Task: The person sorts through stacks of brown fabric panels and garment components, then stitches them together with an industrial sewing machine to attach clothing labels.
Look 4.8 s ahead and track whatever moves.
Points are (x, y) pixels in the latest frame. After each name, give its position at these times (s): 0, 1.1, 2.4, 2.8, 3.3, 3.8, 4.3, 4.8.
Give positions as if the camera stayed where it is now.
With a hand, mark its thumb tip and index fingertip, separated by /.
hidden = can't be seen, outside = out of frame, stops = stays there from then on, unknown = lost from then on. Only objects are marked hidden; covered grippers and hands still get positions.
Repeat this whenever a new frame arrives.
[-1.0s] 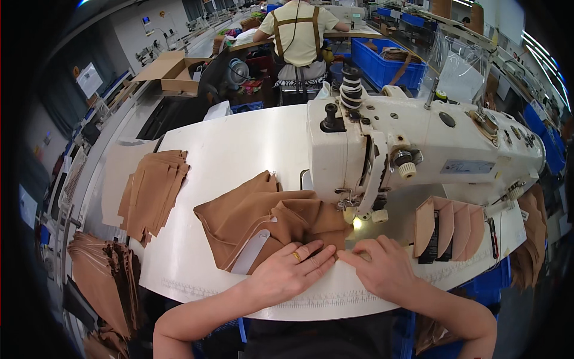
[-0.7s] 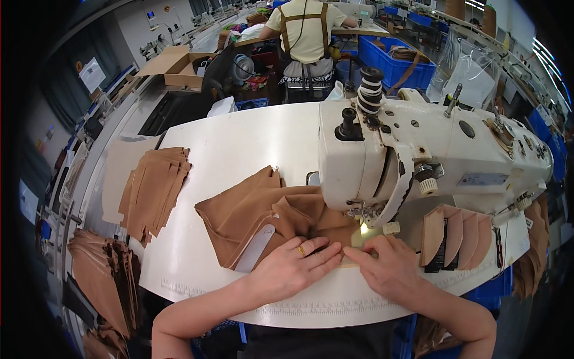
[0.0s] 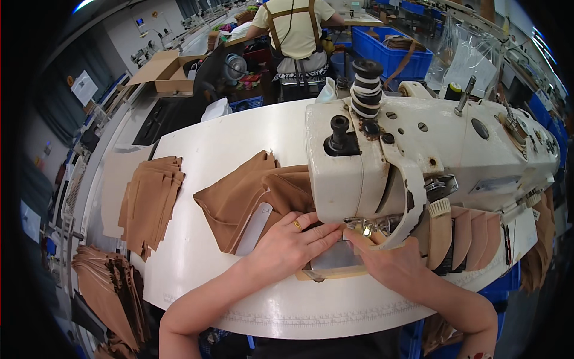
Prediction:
brown sewn fabric piece with white strip: (260, 202) (227, 148) (235, 276) (238, 292) (248, 314) (253, 305) (254, 305) (145, 296)
left hand: (315, 251)/(336, 231) (193, 160)/(195, 157) (244, 282)/(234, 252) (171, 277)/(206, 262) (235, 297)/(220, 283) (229, 301)/(230, 290) (231, 288)/(237, 279) (146, 277)/(146, 271)
right hand: (371, 252)/(351, 232) (347, 284)/(333, 270) (249, 302)/(255, 286) (288, 287)/(285, 283) (277, 307)/(273, 268) (292, 307)/(296, 307) (293, 309)/(293, 303) (208, 315)/(224, 322)

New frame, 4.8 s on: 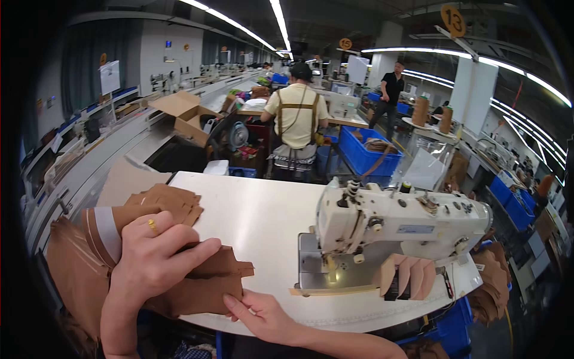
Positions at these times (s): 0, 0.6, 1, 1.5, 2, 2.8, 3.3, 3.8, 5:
brown sewn fabric piece with white strip: (184, 274) (262, 279) (267, 265) (268, 257) (269, 257) (274, 256) (275, 255) (272, 250) (266, 231)
left hand: (201, 255)/(217, 246) (307, 267)/(309, 265) (318, 258)/(317, 251) (313, 258)/(317, 246) (312, 259)/(319, 249) (301, 305)/(317, 288) (306, 301)/(318, 292) (313, 296)/(320, 288) (318, 276)/(321, 268)
right hand: (231, 301)/(237, 312) (313, 297)/(302, 313) (315, 294)/(303, 309) (318, 291)/(307, 305) (318, 292)/(306, 305) (318, 295)/(310, 304) (342, 294)/(333, 282) (340, 296)/(329, 284) (340, 284)/(329, 275)

